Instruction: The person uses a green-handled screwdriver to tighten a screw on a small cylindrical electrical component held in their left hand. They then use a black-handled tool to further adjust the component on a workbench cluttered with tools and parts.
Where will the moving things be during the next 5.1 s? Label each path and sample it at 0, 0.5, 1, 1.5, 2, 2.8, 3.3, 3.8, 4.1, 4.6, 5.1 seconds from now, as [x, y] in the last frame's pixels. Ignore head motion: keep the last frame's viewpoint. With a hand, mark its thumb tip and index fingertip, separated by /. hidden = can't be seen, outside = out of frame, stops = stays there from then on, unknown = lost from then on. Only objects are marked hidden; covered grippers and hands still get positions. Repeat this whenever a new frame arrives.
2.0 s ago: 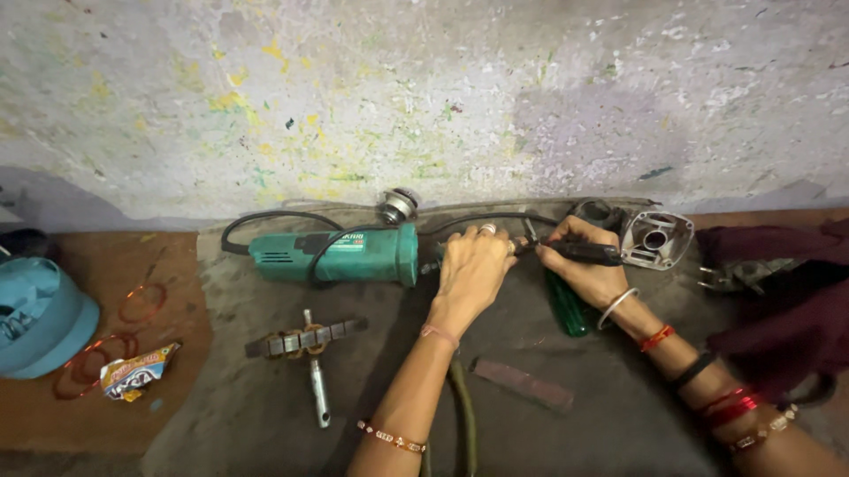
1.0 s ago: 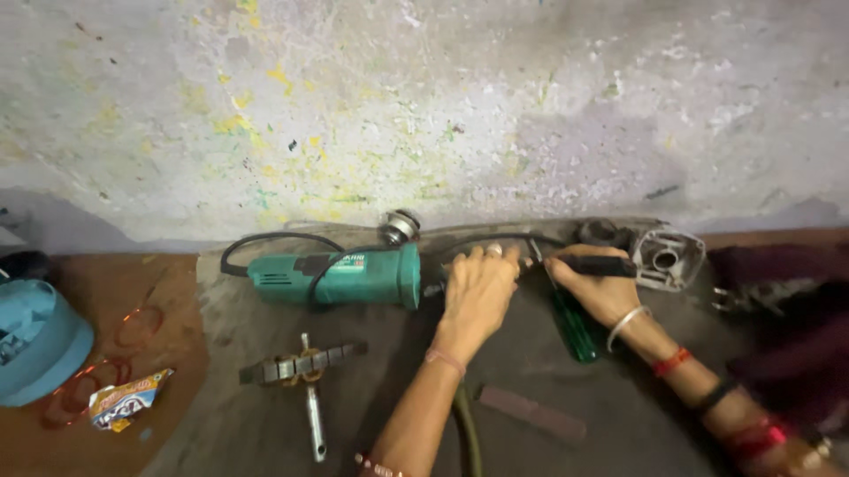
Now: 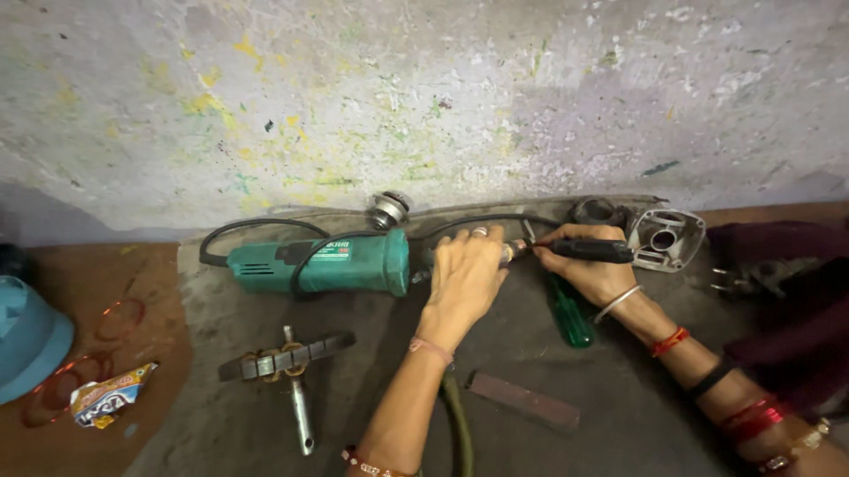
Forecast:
black-handled corded probe tool: [589, 249] [591, 251] [591, 251] [588, 253] [583, 253] [591, 240] [581, 254] [588, 252] [597, 212] [553, 219] [541, 226]
left hand: [501, 273]/[496, 236] [507, 236]/[495, 228] [518, 250]/[498, 245] [509, 271]/[504, 252] [507, 269]/[509, 245] [511, 266]/[501, 248] [501, 261]/[493, 253] [503, 265]/[496, 248] [504, 268]/[497, 253] stops
right hand: [539, 252]/[543, 241] [541, 252]/[548, 245] [542, 254]/[547, 245] [541, 254]/[546, 245] [538, 252]/[543, 242] [541, 245]/[545, 241] [532, 256]/[539, 247] [539, 251]/[544, 243] [561, 237]/[578, 254] [540, 244]/[566, 259] [538, 246]/[565, 256]

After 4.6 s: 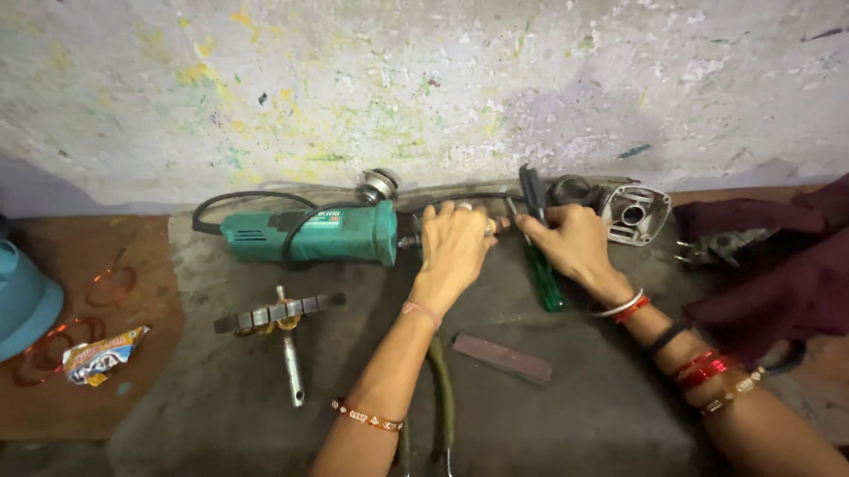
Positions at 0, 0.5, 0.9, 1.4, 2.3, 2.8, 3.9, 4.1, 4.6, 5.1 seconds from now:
black-handled corded probe tool: [533, 196] [522, 203] [525, 193] [548, 188] [566, 210] [572, 209] [583, 204] [585, 208] [567, 217] [581, 210]
left hand: [492, 242]/[484, 226] [491, 240]/[486, 226] [494, 244]/[487, 230] [502, 245]/[498, 231] [504, 249]/[501, 234] [503, 251]/[503, 236] [507, 247]/[503, 233] [508, 249]/[505, 233] [509, 248]/[505, 233] [507, 247]/[499, 225]
right hand: [520, 219]/[545, 235] [519, 221]/[544, 232] [526, 207]/[548, 223] [516, 207]/[535, 209] [521, 218]/[530, 222] [530, 216]/[535, 220] [546, 200]/[554, 214] [545, 198]/[549, 211] [534, 211]/[547, 194] [540, 202]/[553, 215]

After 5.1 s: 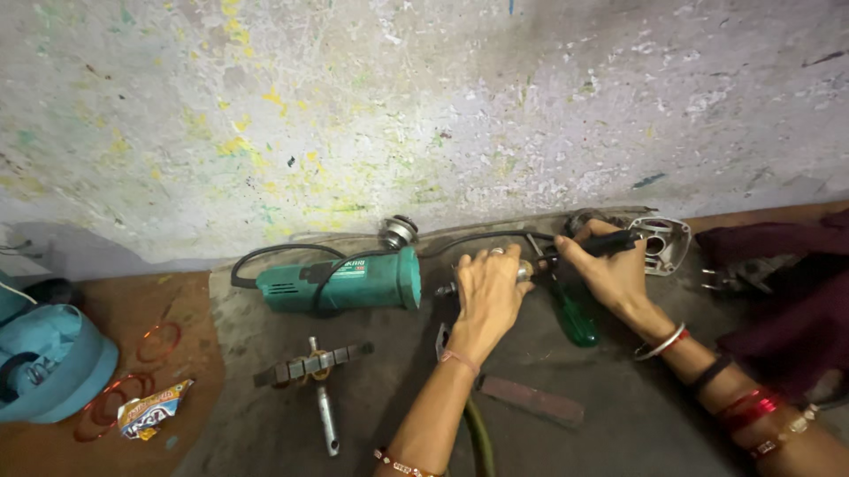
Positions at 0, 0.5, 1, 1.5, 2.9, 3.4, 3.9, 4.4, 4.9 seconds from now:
left hand: [528, 284]/[519, 262] [531, 284]/[526, 269] [519, 289]/[514, 262] [523, 284]/[514, 270] [521, 282]/[509, 261] [519, 282]/[506, 260] [509, 286]/[502, 259] stops
right hand: [559, 239]/[573, 251] [562, 235]/[579, 250] [566, 240]/[582, 252] [571, 237]/[590, 254] [568, 237]/[586, 252] [567, 241]/[585, 255] [565, 244]/[582, 257] [562, 247]/[577, 257] [570, 241]/[584, 253]

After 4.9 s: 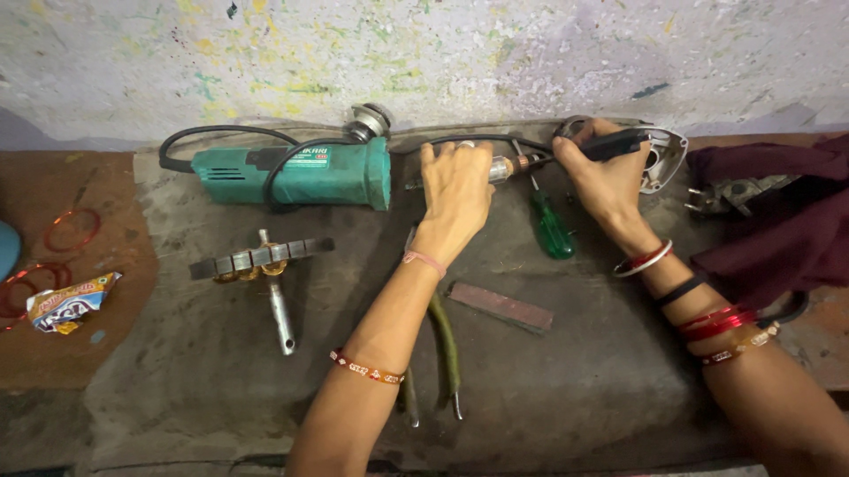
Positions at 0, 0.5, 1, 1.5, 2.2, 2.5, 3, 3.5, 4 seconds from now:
black-handled corded probe tool: [608, 146] [601, 148] [599, 149] [604, 146] [600, 146] [598, 150] [599, 146] [598, 145] [591, 151]
left hand: [488, 186]/[486, 158] [489, 187]/[489, 160] [490, 187]/[492, 161] [488, 185]/[491, 161] [488, 186]/[490, 160] [489, 184]/[489, 163] [487, 185]/[488, 162] [488, 183]/[488, 158] [486, 184]/[483, 140]

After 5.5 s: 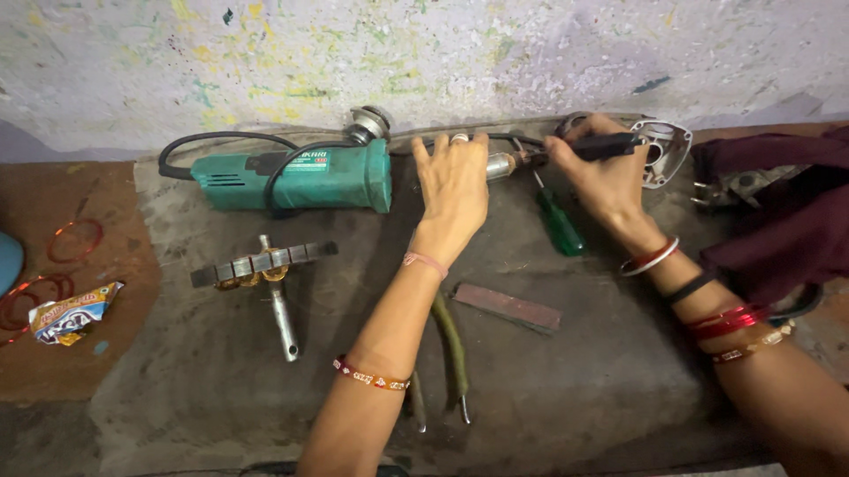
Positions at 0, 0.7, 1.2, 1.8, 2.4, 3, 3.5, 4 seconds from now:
cylindrical metal motor armature: [472, 171] [476, 169] [480, 168] [481, 158] [486, 166] [492, 162] stops
black-handled corded probe tool: [598, 147] [587, 153] [586, 155] [587, 160] [551, 183] [601, 178] [581, 218] [581, 218]
reddish-brown sandpaper strip: [508, 306] [508, 306] [508, 306] [508, 306] [508, 306] [508, 306] [493, 301] [531, 127]
left hand: [471, 170]/[480, 139] [488, 180]/[485, 138] [493, 187]/[478, 153] [489, 180]/[471, 152] [491, 178]/[477, 158] [498, 181]/[475, 157] [498, 154]/[473, 154] [484, 182]/[475, 157]
right hand: [550, 140]/[568, 146] [538, 148]/[558, 154] [538, 147]/[556, 153] [541, 153]/[555, 138] [521, 177]/[532, 157] [593, 200]/[640, 187] [498, 345]/[504, 298] [544, 141]/[539, 123]

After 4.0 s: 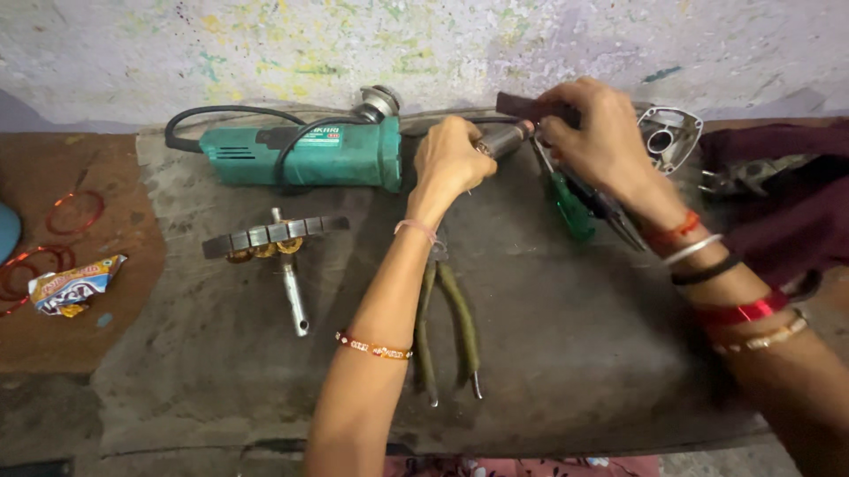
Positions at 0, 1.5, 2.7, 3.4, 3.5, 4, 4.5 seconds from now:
reddish-brown sandpaper strip: [537, 110] [522, 128] [513, 141] [520, 134] [521, 133] [525, 129] hidden
right hand: [552, 123]/[546, 105] [519, 159]/[506, 124] [508, 164]/[500, 137] [509, 163]/[496, 139] [511, 166]/[498, 141] [516, 152]/[506, 129] [514, 167]/[499, 143]

